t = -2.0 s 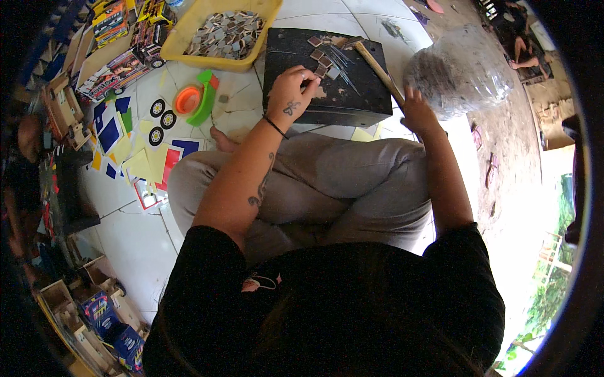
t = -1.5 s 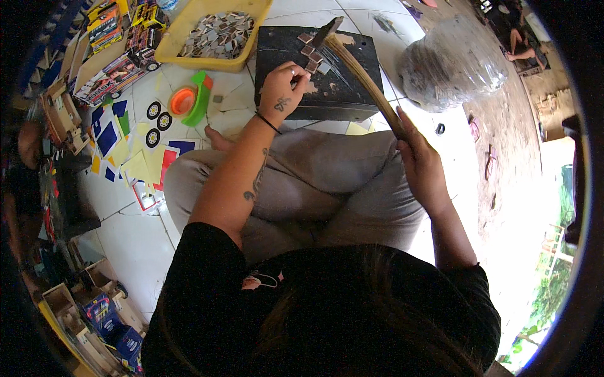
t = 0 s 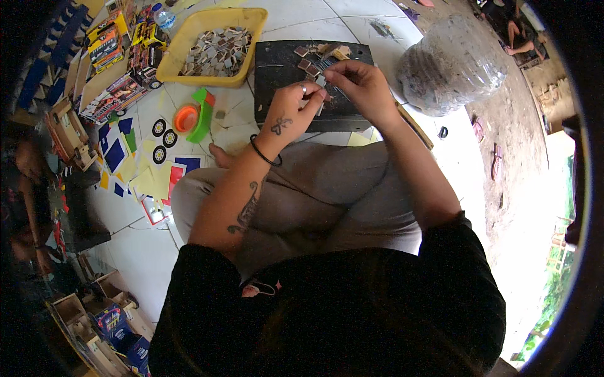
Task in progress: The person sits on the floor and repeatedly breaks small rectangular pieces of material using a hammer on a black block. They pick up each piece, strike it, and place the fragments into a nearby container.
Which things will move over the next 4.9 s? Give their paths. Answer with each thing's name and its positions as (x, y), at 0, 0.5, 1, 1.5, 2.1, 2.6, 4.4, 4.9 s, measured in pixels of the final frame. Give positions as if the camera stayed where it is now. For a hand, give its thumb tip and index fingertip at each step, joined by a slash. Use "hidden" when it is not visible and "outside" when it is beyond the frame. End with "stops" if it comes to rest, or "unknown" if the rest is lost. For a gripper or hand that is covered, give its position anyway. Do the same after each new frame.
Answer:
left hand: (322, 91)/(325, 95) (322, 86)/(329, 101) (323, 89)/(327, 107) (324, 89)/(323, 96) (322, 88)/(325, 92) (324, 88)/(326, 93) (327, 89)/(329, 98) (327, 90)/(329, 100)
right hand: (327, 77)/(328, 73) (328, 77)/(323, 78) (331, 76)/(327, 83) (329, 76)/(335, 80) (327, 78)/(327, 81) (329, 75)/(326, 83) stops

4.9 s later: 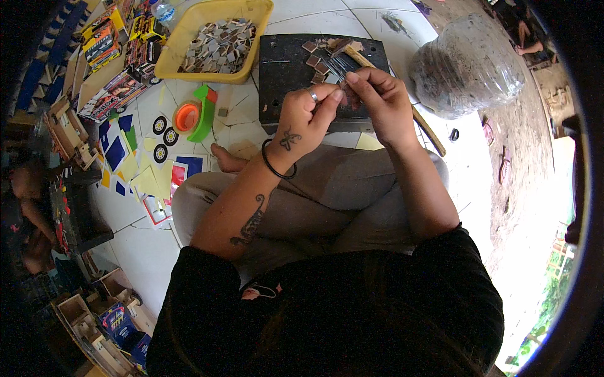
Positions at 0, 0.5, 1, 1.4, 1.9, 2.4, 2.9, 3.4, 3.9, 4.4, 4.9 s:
wooden-handled hammer: (399, 94) (399, 94) (399, 94) (399, 94) (399, 94) (399, 94) (394, 61) (381, 70) (334, 128) (318, 137) (321, 138)
small square wooden piece: (341, 88) (335, 85) (310, 87) (317, 93) (316, 93) (312, 90) (307, 83) (301, 76) (293, 112) stops
thin metal nail: (343, 82) (337, 81) (341, 74) (322, 84) (320, 85) (314, 78) (307, 72) (301, 65) (295, 106) hidden hidden
left hand: (338, 93)/(340, 103) (335, 90)/(336, 91) (315, 93)/(318, 83) (317, 97)/(315, 90) (318, 98)/(315, 88) (320, 89)/(317, 86) (311, 79)/(308, 82) (304, 78)/(302, 84) (293, 113)/(295, 120) stops
right hand: (348, 77)/(341, 88) (344, 77)/(338, 83) (349, 68)/(346, 67) (328, 81)/(332, 77) (324, 84)/(327, 80) (363, 88)/(365, 62) (414, 93)/(415, 77) (400, 94)/(400, 82) (364, 163)/(358, 131) (352, 183)/(345, 149) (358, 178)/(347, 146)

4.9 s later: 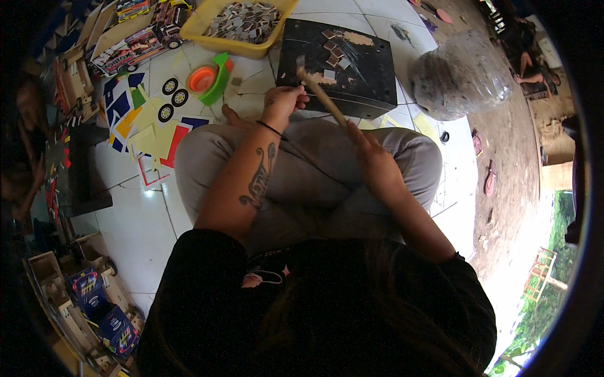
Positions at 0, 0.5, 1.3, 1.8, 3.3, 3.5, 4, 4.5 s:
wooden-handled hammer: (331, 107) (386, 66) (384, 85) stops
small square wooden piece: (303, 86) (315, 84) (338, 81) (333, 69) (324, 75) (323, 76) (323, 76) (318, 73)
thin metal nail: hidden hidden (342, 75) (331, 65) (328, 68) (327, 68) (327, 69) hidden
left hand: (302, 86)/(304, 94) (301, 86)/(303, 93) (342, 88)/(336, 91) (336, 74)/(334, 77) (326, 79)/(321, 74) (327, 80)/(322, 75) (327, 80)/(321, 73) (329, 70)/(326, 69)
right hand: (359, 150)/(353, 118) (390, 108)/(395, 85) (345, 73)/(340, 75) (340, 68)/(337, 65) (335, 67)/(335, 63) (336, 67)/(336, 62) (330, 69)/(332, 66) (376, 105)/(387, 80)

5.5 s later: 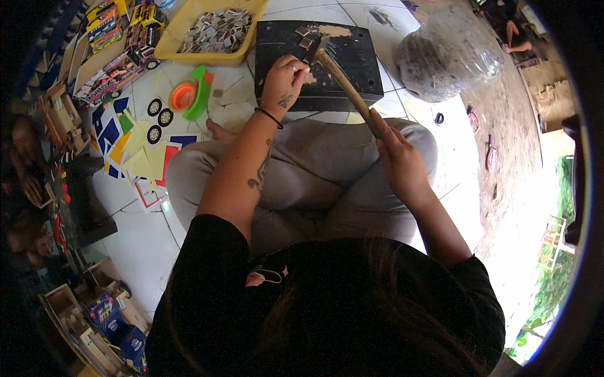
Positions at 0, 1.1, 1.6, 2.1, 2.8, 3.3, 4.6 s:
wooden-handled hammer: (352, 92) (390, 60) (374, 65) (383, 71) stops
small square wooden piece: (310, 58) (310, 58) (310, 58) (303, 57) (294, 58) (303, 67) (297, 65)
left hand: (308, 68)/(304, 68) (306, 70)/(303, 69) (237, 26)/(226, 22) (303, 65)/(300, 56) (297, 65)/(295, 55) (304, 71)/(300, 65) (304, 68)/(300, 61)
right hand: (382, 143)/(379, 106) (399, 105)/(400, 80) (387, 83)/(389, 70) (330, 66)/(337, 64) (320, 60)/(319, 53) (317, 58)/(318, 53) (311, 56)/(310, 50)

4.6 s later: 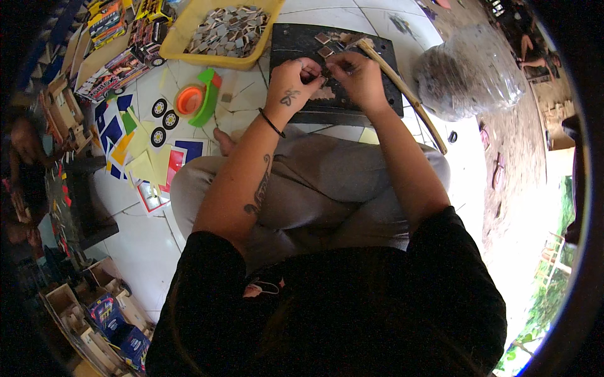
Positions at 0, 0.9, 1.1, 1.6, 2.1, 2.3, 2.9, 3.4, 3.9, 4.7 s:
wooden-handled hammer: (403, 88) (403, 88) (403, 88) (403, 88) (405, 71) (397, 91) (379, 108) (387, 103) (380, 103) (380, 104)
right hand: (330, 67)/(330, 60) (330, 70)/(334, 68) (329, 72)/(331, 68) (333, 74)/(335, 64) (418, 102)/(418, 77) (422, 139)/(422, 114) (405, 162)/(406, 129) (411, 159)/(411, 125) (406, 164)/(408, 126) (401, 162)/(403, 126)

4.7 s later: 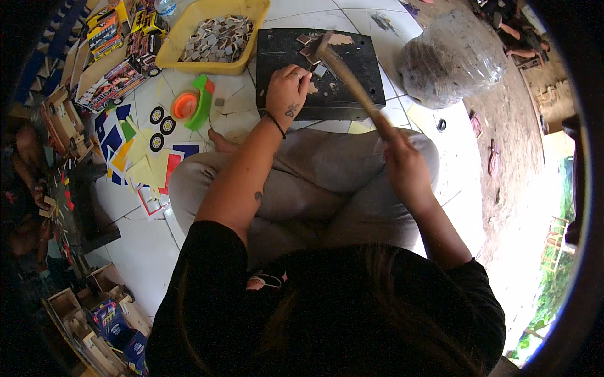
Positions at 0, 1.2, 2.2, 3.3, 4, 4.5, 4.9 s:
wooden-handled hammer: (359, 91) (386, 80) (386, 80) (386, 80) (379, 73) (370, 82) (361, 90)
small square wooden piece: hidden (297, 55) (301, 74) (303, 75) (300, 75) stops
thin metal nail: hidden hidden (329, 67) (308, 69) stops
left hand: (309, 75)/(305, 75) (302, 61)/(297, 55) (302, 79)/(296, 74) (306, 78)/(301, 73) (310, 73)/(308, 72) stops
right hand: (386, 145)/(382, 110) (334, 82)/(339, 78) (329, 70)/(337, 69) (311, 64)/(315, 61) (382, 84)/(384, 55) (406, 130)/(401, 103) (397, 146)/(394, 111)

